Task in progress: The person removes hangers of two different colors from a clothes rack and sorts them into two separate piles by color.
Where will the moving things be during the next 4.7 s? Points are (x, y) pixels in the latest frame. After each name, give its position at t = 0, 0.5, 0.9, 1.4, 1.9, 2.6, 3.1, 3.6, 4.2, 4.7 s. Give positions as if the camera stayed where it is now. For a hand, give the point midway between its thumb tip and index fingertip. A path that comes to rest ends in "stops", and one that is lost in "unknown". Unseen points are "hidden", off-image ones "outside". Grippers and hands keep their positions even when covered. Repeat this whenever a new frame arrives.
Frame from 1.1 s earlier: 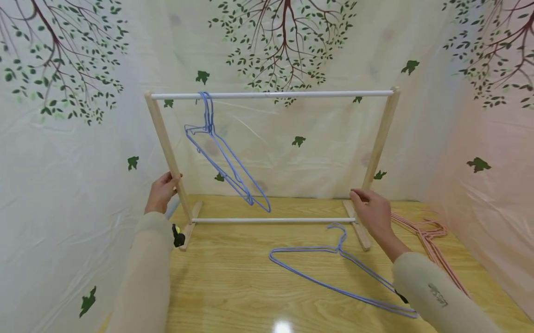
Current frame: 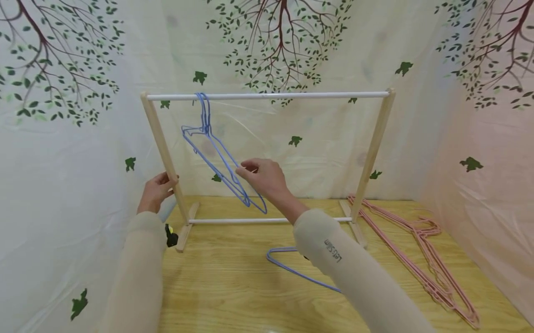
blue wire hanger with small hooks: (226, 164) (227, 162) (225, 149) (239, 138) (261, 142) (308, 170) (322, 187) (322, 219) (313, 256) (326, 254)
right hand: (239, 167) (246, 165) (253, 159) (266, 154) (295, 159) (349, 189) (366, 210) (371, 239) (367, 269) (374, 265)

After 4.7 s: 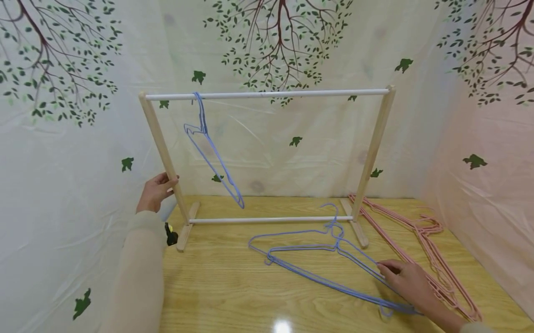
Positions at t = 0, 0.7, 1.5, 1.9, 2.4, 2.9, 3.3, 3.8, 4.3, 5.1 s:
blue wire hanger with notched shoulders: (213, 159) (213, 159) (213, 159) (213, 159) (213, 159) (213, 159) (216, 154) (213, 156) (219, 152) (246, 137)
right hand: (377, 266) (375, 257) (325, 213) (292, 179) (252, 157) (234, 155) (231, 157) (218, 161) (232, 157) (269, 147)

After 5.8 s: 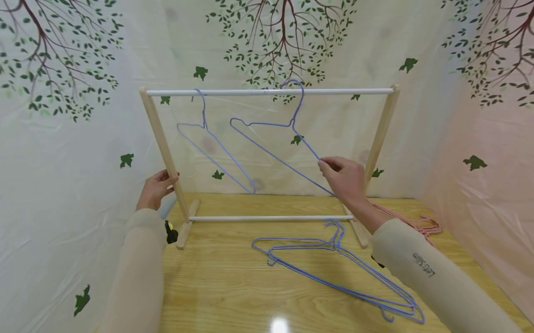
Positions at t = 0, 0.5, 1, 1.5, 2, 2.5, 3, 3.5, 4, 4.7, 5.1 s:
blue wire hanger with notched shoulders: (292, 149) (316, 168) (330, 199) (330, 236) (335, 263) (341, 267) stops
right hand: (320, 161) (344, 181) (356, 211) (355, 242) (359, 266) (366, 268) (367, 264) (360, 253) (340, 232) (304, 194) (285, 171)

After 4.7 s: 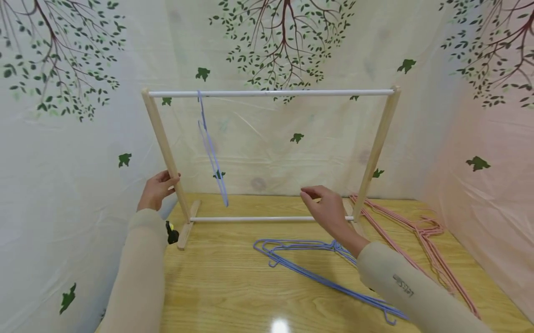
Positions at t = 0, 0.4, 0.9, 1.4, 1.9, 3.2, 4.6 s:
pale blue wire hanger: (213, 156) (213, 156) (213, 156) (211, 157) (214, 155) (243, 133) (310, 212)
right hand: (301, 191) (282, 168) (242, 159) (212, 164) (218, 164) (273, 147) (344, 226)

